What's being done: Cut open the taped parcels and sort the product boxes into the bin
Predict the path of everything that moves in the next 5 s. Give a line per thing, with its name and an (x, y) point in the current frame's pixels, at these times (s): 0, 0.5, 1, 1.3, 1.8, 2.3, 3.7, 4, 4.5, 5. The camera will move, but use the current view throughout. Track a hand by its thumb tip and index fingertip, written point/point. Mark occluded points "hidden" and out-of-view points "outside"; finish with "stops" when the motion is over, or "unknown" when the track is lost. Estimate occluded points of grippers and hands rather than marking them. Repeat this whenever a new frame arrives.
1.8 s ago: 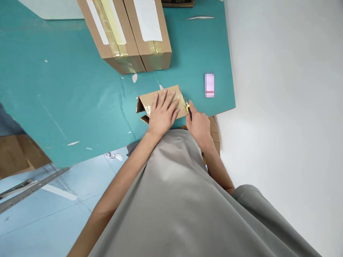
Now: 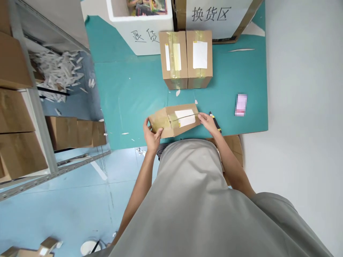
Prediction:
small brown cardboard parcel: (175, 121) (165, 122) (163, 119) (164, 121) (167, 125) (163, 125) (164, 129) stops
green product box with pink picture: hidden hidden (166, 124) (166, 124) (166, 124) (163, 124) (152, 82) (166, 92) (170, 98) (175, 95)
left hand: (162, 126)/(149, 118) (142, 124)/(144, 127) (152, 133)/(149, 132) (156, 139)/(148, 123) (169, 130)/(170, 123) (148, 129)/(149, 120) (122, 103)/(130, 99) (127, 105)/(135, 112) (162, 120)/(152, 106) (162, 119)/(151, 106)
right hand: (198, 114)/(197, 113) (184, 120)/(183, 117) (173, 117)/(179, 99) (170, 116)/(176, 99) (189, 114)/(188, 104) (178, 121)/(173, 122) (161, 32)/(163, 24) (179, 48)/(177, 45) (172, 57)/(176, 53) (184, 56)/(183, 46)

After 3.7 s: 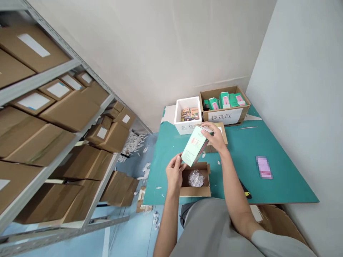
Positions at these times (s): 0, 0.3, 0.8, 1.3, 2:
green product box with pink picture: (195, 146) (200, 151) (202, 154) (205, 153) (204, 150)
left hand: (179, 156)/(180, 155) (180, 158)/(180, 164) (197, 168)/(191, 160) (196, 167)/(189, 160) (199, 167)/(196, 164)
right hand: (201, 131)/(201, 128) (207, 134)/(206, 132) (204, 137)/(206, 135) (209, 136)/(208, 133) (208, 135)/(211, 131)

